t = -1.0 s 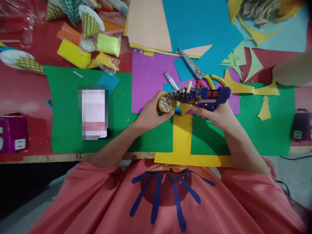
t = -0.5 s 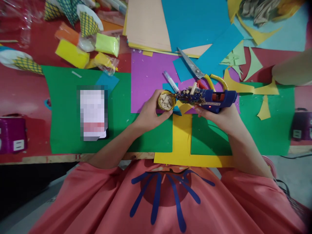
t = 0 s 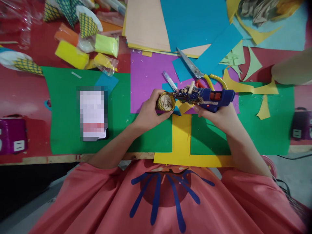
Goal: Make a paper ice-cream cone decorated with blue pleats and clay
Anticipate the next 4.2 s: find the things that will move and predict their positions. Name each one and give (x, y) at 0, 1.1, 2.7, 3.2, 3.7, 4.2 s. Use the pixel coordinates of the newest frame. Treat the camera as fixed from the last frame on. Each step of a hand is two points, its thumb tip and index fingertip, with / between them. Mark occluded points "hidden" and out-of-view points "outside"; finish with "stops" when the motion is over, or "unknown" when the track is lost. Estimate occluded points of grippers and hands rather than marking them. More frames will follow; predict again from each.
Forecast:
blue hot glue gun: (207, 98) (212, 96) (259, 104) (232, 108) (216, 103) (206, 102)
yellow crosshatched paper cone: (166, 102) (153, 85) stops
long translucent glue stick: hidden hidden (141, 116) (155, 126) (170, 121) (160, 129)
left hand: (174, 110)/(166, 97) (127, 56)/(135, 45) (88, 128)/(95, 121) (135, 137)/(137, 127) (167, 122)/(164, 124) (157, 131)/(156, 133)
right hand: (189, 108)/(194, 103) (197, 107)/(199, 106) (245, 112)/(243, 104) (217, 122)/(227, 113) (204, 116)/(216, 108) (197, 114)/(207, 106)

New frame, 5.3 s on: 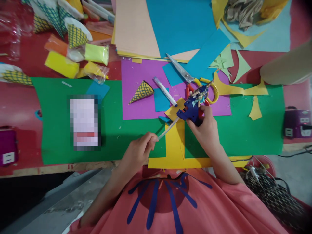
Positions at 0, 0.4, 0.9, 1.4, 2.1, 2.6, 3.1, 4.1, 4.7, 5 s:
blue hot glue gun: (193, 107) (191, 109) (189, 111) (191, 109) (266, 67) (225, 77) (198, 101) (191, 101) stops
yellow crosshatched paper cone: (143, 92) (143, 92) (143, 92) (143, 92) (143, 92) (145, 91) (154, 102) stops
long translucent glue stick: (160, 136) (160, 135) (161, 137) (163, 138) (266, 140) (275, 81) (244, 100) (257, 111) stops
left hand: (154, 137)/(154, 145) (157, 138)/(159, 144) (159, 140)/(159, 146) (162, 141)/(160, 145) (147, 113)/(147, 105) (150, 97)/(144, 85) (162, 108)/(154, 95) (155, 109)/(152, 95) (154, 108)/(153, 94) (156, 107)/(151, 93)
right hand: (187, 119)/(196, 111) (186, 120)/(194, 112) (185, 123)/(191, 114) (187, 122)/(192, 111) (244, 84)/(254, 78) (214, 93)/(208, 95) (189, 112)/(188, 114) (182, 111)/(187, 113) stops

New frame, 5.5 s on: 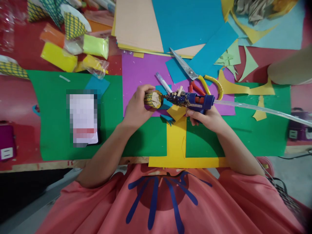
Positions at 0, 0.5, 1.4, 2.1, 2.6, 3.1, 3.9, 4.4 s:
right hand: (183, 112)/(183, 108) (183, 112)/(181, 110) (183, 113)/(182, 111) (185, 113)/(186, 112) (183, 115)/(183, 113) (184, 113)/(186, 114) (185, 112)/(186, 111) (186, 113)/(187, 114)

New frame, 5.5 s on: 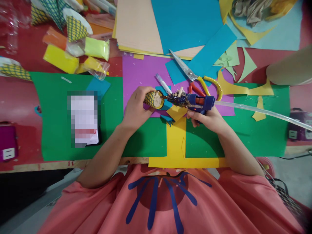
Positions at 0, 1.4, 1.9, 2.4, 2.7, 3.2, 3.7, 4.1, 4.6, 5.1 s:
blue hot glue gun: (192, 102) (196, 100) (194, 101) (203, 98) (208, 94) (243, 97) (248, 108) stops
yellow crosshatched paper cone: (155, 99) (155, 100) (155, 101) (151, 93) (147, 94) (152, 92) (150, 91) (151, 93) (154, 98) (141, 99)
long translucent glue stick: (264, 112) (268, 109) (267, 114) hidden hidden (288, 95) (285, 106) stops
blue pleated paper piece: (167, 119) (167, 119) (167, 119) (167, 119) (167, 119) (167, 119) (167, 119) (166, 119) (175, 107) (171, 108)
left hand: (153, 104)/(153, 91) (153, 105)/(154, 91) (153, 105)/(154, 92) (156, 101)/(150, 87) (159, 107)/(148, 87) (158, 104)/(153, 88) (156, 101)/(150, 85) (156, 102)/(153, 88) (154, 106)/(157, 92) (164, 117)/(167, 101)
right hand: (185, 113)/(185, 112) (186, 112)/(189, 111) (185, 113)/(185, 111) (194, 112)/(191, 111) (202, 107)/(197, 108) (238, 105)/(242, 108) (263, 106)/(257, 110) (166, 125)/(163, 118) (173, 108)/(176, 105) (175, 109)/(176, 105)

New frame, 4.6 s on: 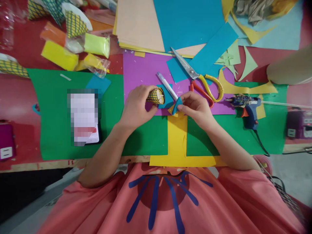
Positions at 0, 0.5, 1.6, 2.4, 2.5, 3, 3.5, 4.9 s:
yellow crosshatched paper cone: (156, 96) (143, 97) (152, 104) (160, 109) (160, 109) (160, 109) (159, 107) (161, 110)
left hand: (155, 105)/(158, 90) (166, 115)/(169, 99) (151, 111)/(157, 100) (160, 116)/(165, 101) (161, 116)/(165, 101) (161, 116)/(164, 101) (159, 114)/(161, 99) (162, 117)/(164, 101)
right hand: (175, 107)/(178, 104) (177, 107)/(178, 103) (182, 99)/(182, 98) (182, 106)/(175, 107) (182, 106)/(175, 107) (181, 106)/(176, 106) (176, 108)/(174, 108) (178, 112)/(177, 112)

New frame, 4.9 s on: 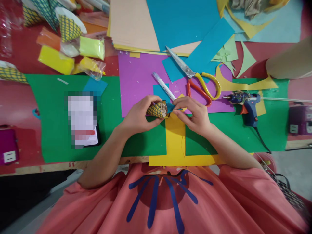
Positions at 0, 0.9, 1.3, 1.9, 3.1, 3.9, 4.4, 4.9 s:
left hand: (159, 117)/(160, 101) (162, 119)/(163, 103) (163, 119)/(163, 102) (162, 118)/(164, 103) (165, 117)/(170, 103) (167, 118)/(168, 102) (169, 119)/(164, 104) (168, 116)/(161, 95)
right hand: (174, 112)/(173, 112) (172, 113)/(172, 113) (171, 113)/(173, 114) (171, 112)/(172, 112) (171, 112)/(170, 113) (172, 111)/(167, 108) (170, 110)/(173, 108) (169, 111)/(170, 112)

